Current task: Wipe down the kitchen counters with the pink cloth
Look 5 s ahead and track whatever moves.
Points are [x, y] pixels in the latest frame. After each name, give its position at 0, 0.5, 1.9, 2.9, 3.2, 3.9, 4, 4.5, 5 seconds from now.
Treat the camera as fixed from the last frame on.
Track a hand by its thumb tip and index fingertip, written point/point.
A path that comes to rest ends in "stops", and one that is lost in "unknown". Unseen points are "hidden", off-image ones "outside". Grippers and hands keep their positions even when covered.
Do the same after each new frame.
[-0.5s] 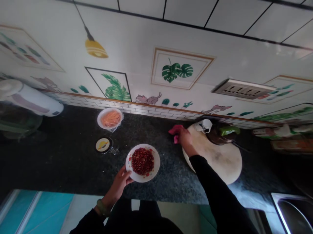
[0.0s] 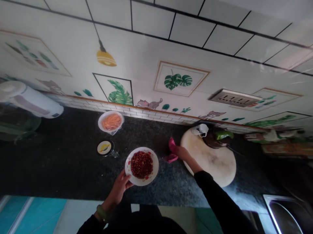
pink cloth: [176, 134] [178, 132] [159, 132] [173, 156] [174, 155] [128, 144] [130, 142] [127, 147] [158, 156]
white plate of red beans: [142, 166] [143, 166] [141, 142] [170, 132] stops
glass jar with yellow-patterned lid: [106, 149] [106, 149] [106, 149] [106, 149] [106, 149] [106, 149] [106, 151] [105, 150] [143, 128]
left hand: [133, 174]/[132, 169] [135, 175]/[133, 169] [133, 150]/[131, 146] [168, 138]/[165, 133] [169, 137]/[166, 135] [112, 162]/[104, 161] [112, 160]/[99, 156] [114, 155]/[105, 147] [148, 135]/[141, 126]

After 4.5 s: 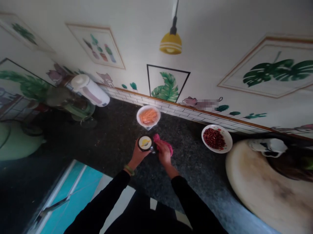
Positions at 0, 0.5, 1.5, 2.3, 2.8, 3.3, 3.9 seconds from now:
pink cloth: [162, 144] [197, 162] [203, 166] [160, 160] [171, 179] [220, 169] [179, 157]
glass jar with yellow-patterned lid: [145, 144] [187, 128] [199, 120] stops
left hand: [151, 150]/[142, 140] [192, 137]/[183, 125] [185, 147]/[182, 138] [157, 167]/[153, 149] [165, 172]/[166, 165] [153, 172]/[153, 159] [140, 177]/[140, 159]
right hand: [161, 148]/[157, 141] [188, 167]/[196, 160] [200, 174]/[203, 165] [170, 157]/[166, 154] [186, 177]/[183, 165] [213, 166]/[219, 159] [177, 164]/[174, 159]

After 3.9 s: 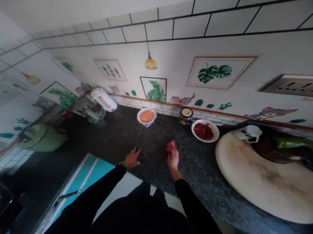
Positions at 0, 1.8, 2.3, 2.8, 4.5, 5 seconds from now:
pink cloth: [171, 146] [168, 118] [154, 123] hidden [136, 118] [128, 124]
plastic-wrapped bowl of shredded carrots: [147, 116] [134, 128] [125, 136] [128, 145] stops
left hand: [139, 165]/[140, 151] [130, 134]/[130, 131] [122, 142]/[122, 139] [123, 149]/[124, 149] [120, 142]/[121, 129] [118, 144]/[121, 129]
right hand: [169, 152]/[167, 149] [166, 123]/[166, 120] [155, 126]/[155, 124] unknown

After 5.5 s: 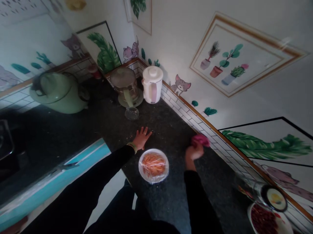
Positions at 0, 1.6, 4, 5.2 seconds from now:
pink cloth: [200, 140] hidden hidden [170, 109]

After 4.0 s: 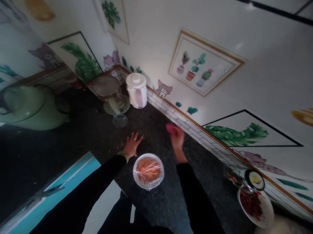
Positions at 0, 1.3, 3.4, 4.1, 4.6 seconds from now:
pink cloth: hidden [158, 112] [180, 142] [145, 125] [165, 141]

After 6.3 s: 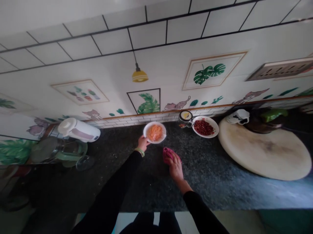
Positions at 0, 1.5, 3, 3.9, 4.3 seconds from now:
pink cloth: [170, 155] [195, 159] [189, 175] [216, 187] [159, 178]
left hand: [150, 137]/[148, 134] [124, 189]/[126, 168] [124, 186]/[126, 167] stops
right hand: [170, 162]/[165, 159] [204, 163]/[202, 157] [203, 186]/[199, 180] [209, 187]/[208, 179] [166, 181]/[162, 175]

